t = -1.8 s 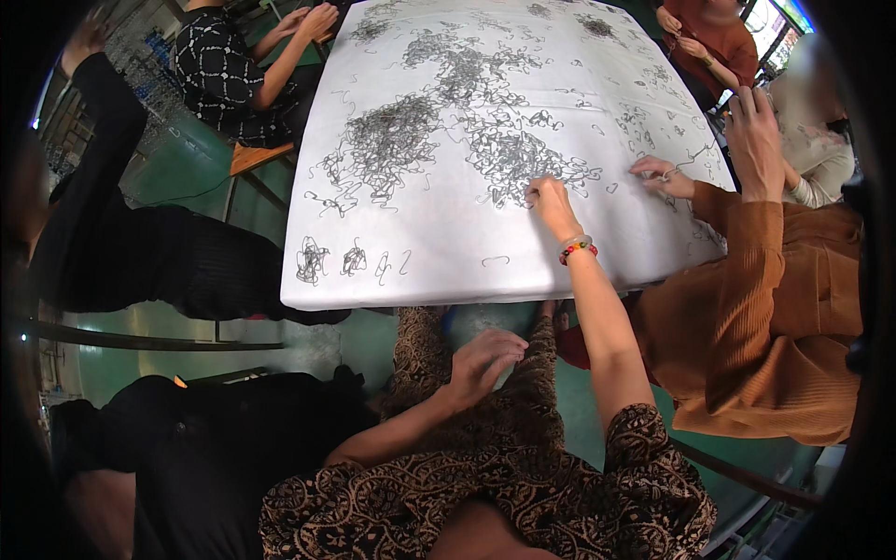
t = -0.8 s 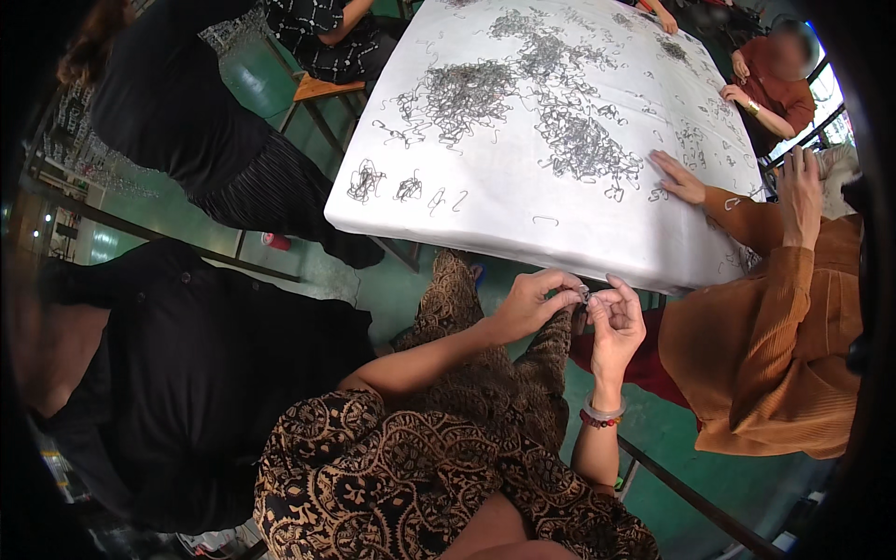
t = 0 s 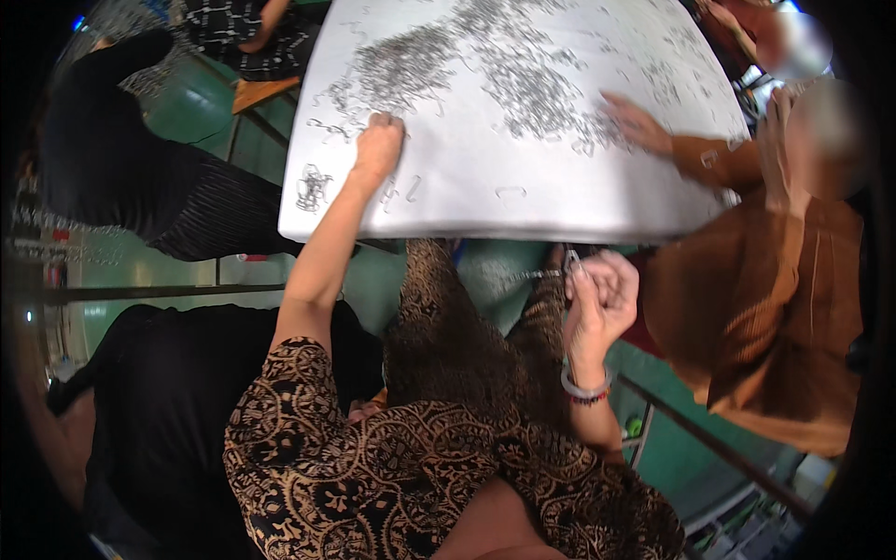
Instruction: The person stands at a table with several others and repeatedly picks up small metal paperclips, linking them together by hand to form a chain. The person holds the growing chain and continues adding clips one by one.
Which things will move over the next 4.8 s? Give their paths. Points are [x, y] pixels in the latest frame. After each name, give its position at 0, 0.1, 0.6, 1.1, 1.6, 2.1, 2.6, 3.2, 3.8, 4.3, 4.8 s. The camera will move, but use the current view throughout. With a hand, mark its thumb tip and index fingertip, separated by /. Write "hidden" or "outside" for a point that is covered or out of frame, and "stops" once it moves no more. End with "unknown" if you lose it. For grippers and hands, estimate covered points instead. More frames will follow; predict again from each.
chain of metal clips: [539, 274] [535, 271] [582, 259] [583, 257] [584, 256] [585, 254] [521, 253] [542, 251] [570, 230] [345, 306] [206, 257]
left hand: [398, 135]/[398, 131] [421, 139]/[421, 137] [590, 242]/[589, 229] [574, 267]/[577, 263] [561, 264]/[567, 257] [571, 253]/[572, 243] [386, 125]/[387, 119] [520, 183]/[524, 177] [592, 202]/[592, 191] unknown
right hand: [577, 273]/[603, 253] [576, 271]/[601, 251] [595, 261]/[621, 247] [610, 207]/[616, 195] [611, 164]/[617, 145] [598, 255]/[617, 225] [580, 255]/[601, 235] [577, 230]/[602, 206] [620, 233]/[648, 204] [609, 210]/[608, 188] [564, 176]/[558, 164]

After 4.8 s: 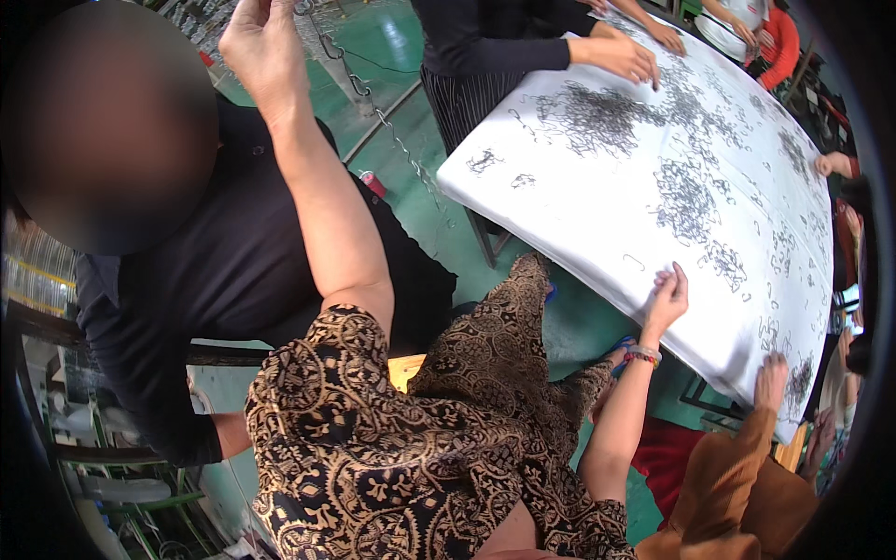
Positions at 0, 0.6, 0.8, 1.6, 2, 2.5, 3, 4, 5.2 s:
chain of metal clips: [385, 126] [339, 101] [329, 96] hidden hidden hidden hidden hidden hidden
chain of metal clips: hidden hidden hidden hidden hidden [653, 278] [653, 285] [649, 288] [691, 328]
left hand: outside [293, 27]/[279, 30] [285, 45]/[270, 53] [616, 162]/[603, 161] [609, 176]/[609, 174] [641, 263]/[639, 262] [651, 285]/[651, 282] [645, 288]/[645, 286] [564, 140]/[564, 138]
right hand: [671, 275]/[672, 262] [669, 280]/[669, 268] [668, 279]/[667, 267] [686, 288]/[689, 278] [684, 256]/[683, 247] [662, 280]/[671, 267] [657, 298]/[678, 271] [721, 270]/[739, 254] [697, 336]/[729, 336]

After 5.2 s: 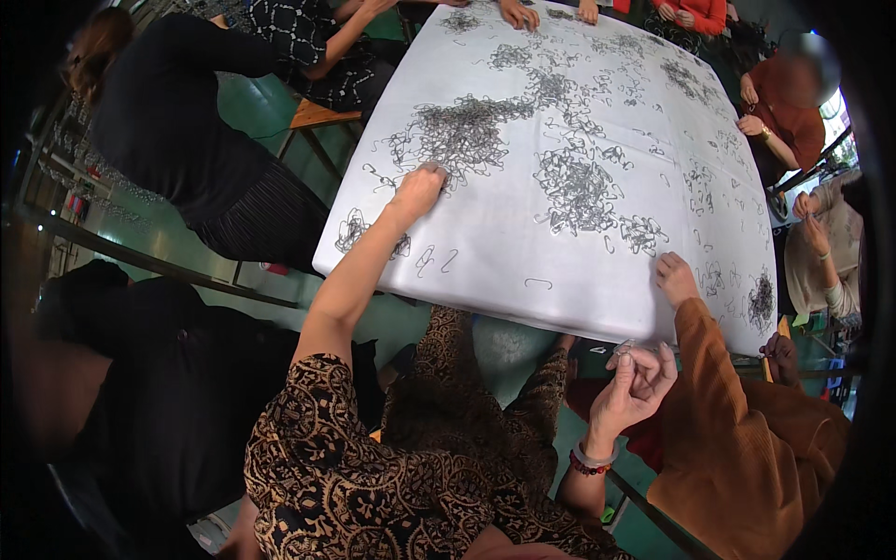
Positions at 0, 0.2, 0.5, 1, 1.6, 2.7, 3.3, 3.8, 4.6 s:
chain of metal clips: [616, 350] [614, 363] [591, 382] [591, 377] hidden [603, 366] [587, 380] [592, 373] [578, 383]
left hand: [438, 179]/[437, 177] [440, 175]/[441, 174] [465, 186]/[463, 190] [590, 376]/[596, 366] [589, 373]/[591, 364] [591, 374]/[592, 361] [439, 193]/[441, 189] [540, 303]/[542, 300] [583, 393]/[588, 381]
right hand: [625, 356]/[661, 342] [620, 370]/[659, 355] [603, 388]/[643, 372] [588, 386]/[622, 372] [614, 246]/[620, 240] [610, 371]/[648, 344] [600, 381]/[632, 360] [591, 379]/[623, 359] [591, 244]/[591, 238]

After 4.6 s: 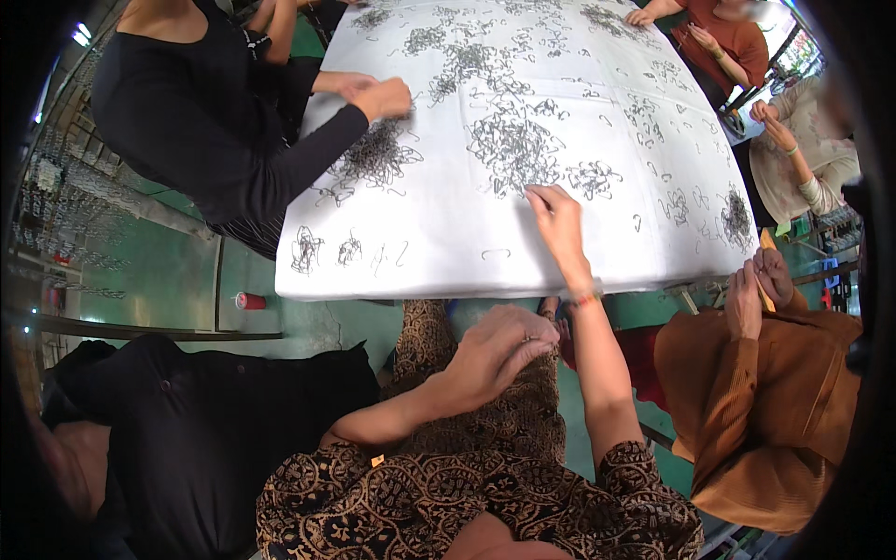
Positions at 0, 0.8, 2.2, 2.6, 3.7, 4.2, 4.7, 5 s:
chain of metal clips: [539, 340] [571, 328] [569, 323] [530, 335] [581, 316] [545, 335] [552, 337] [540, 349]
thin dark wire clip: hidden hidden hidden hidden hidden hidden [375, 197] [435, 195]
left hand: [547, 349]/[549, 336] [560, 330]/[561, 321] [553, 334]/[557, 322] [557, 331]/[559, 325] [565, 326]/[563, 318] [359, 201]/[359, 211] [378, 197]/[378, 197] [432, 199]/[430, 195]
right hand: [536, 200]/[534, 194] [588, 321]/[595, 294] [577, 326]/[579, 316] [592, 320]/[602, 297] [589, 318]/[611, 294] [583, 332]/[604, 319] [576, 337]/[597, 322] [568, 346]/[589, 330]

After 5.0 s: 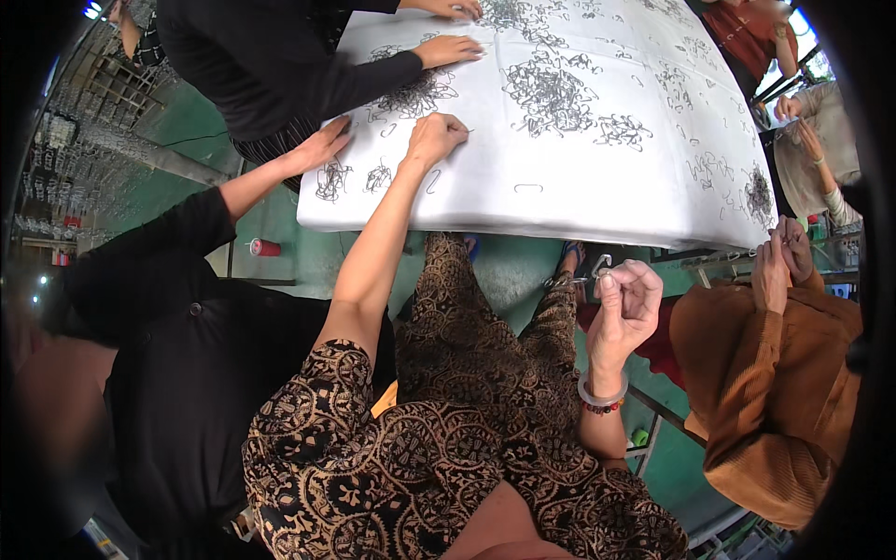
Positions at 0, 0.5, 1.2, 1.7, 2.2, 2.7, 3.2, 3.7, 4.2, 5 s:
chain of metal clips: [574, 279] [599, 277] hidden hidden [623, 254] [570, 269] [557, 250] [591, 251] [602, 255] hidden
thin dark wire clip: [468, 132] [603, 265] hidden hidden hidden hidden hidden hidden hidden hidden
left hand: [465, 135]/[462, 131] [590, 279]/[596, 269] [593, 283]/[592, 274] [592, 271]/[594, 264] [604, 257]/[604, 245] [510, 189]/[515, 176] [429, 135]/[428, 134] [542, 174]/[542, 172] [598, 250]/[601, 238] [577, 271]/[584, 262]
right hand: [603, 279]/[625, 263] [599, 284]/[622, 271] [566, 135]/[567, 134] [603, 157]/[598, 152] [631, 244]/[630, 236] [612, 254]/[625, 252] [596, 249]/[596, 242] [607, 242]/[608, 227] [608, 260]/[611, 246] [570, 140]/[569, 135]

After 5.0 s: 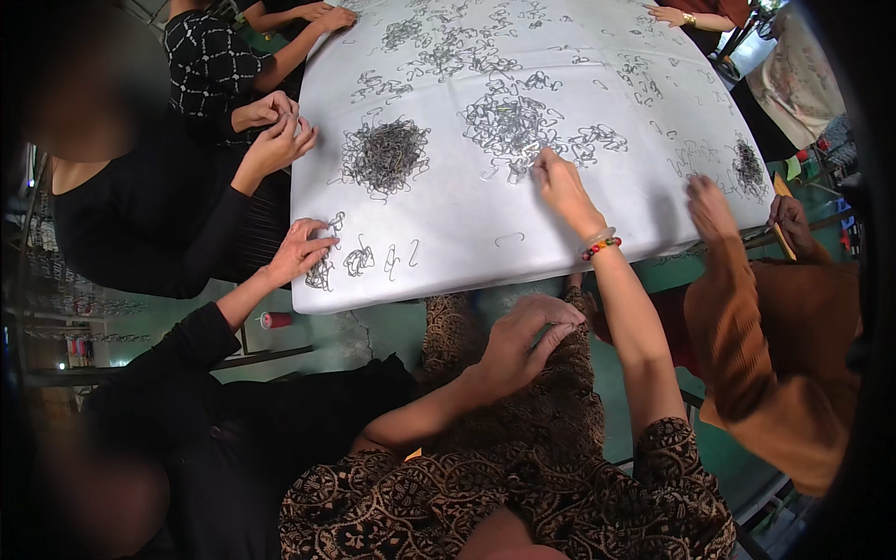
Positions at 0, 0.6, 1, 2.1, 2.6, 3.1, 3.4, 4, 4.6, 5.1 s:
chain of metal clips: hidden hidden hidden [568, 321] [564, 315] [582, 318] [582, 318] [590, 309] [597, 301] [567, 306]
silver metal clip: hidden [575, 183] [572, 217] [572, 217] [572, 217] [572, 217] [578, 217] [590, 217] [604, 296] hidden
left hand: [565, 327]/[570, 319] [578, 337]/[582, 331] [588, 344]/[591, 335] [473, 236]/[473, 217] [409, 207]/[407, 205] [576, 315]/[576, 305] [579, 317]/[582, 307] [577, 326]/[583, 317] [580, 315]/[583, 301] [411, 170]/[409, 167]
right hand: [542, 171]/[540, 166] [574, 172]/[572, 167] [582, 173]/[579, 165] [620, 305]/[615, 295] [606, 297]/[601, 289] [589, 317]/[585, 307] [618, 287]/[614, 274] [595, 223]/[589, 215] [608, 307]/[628, 279] [606, 293]/[628, 265]

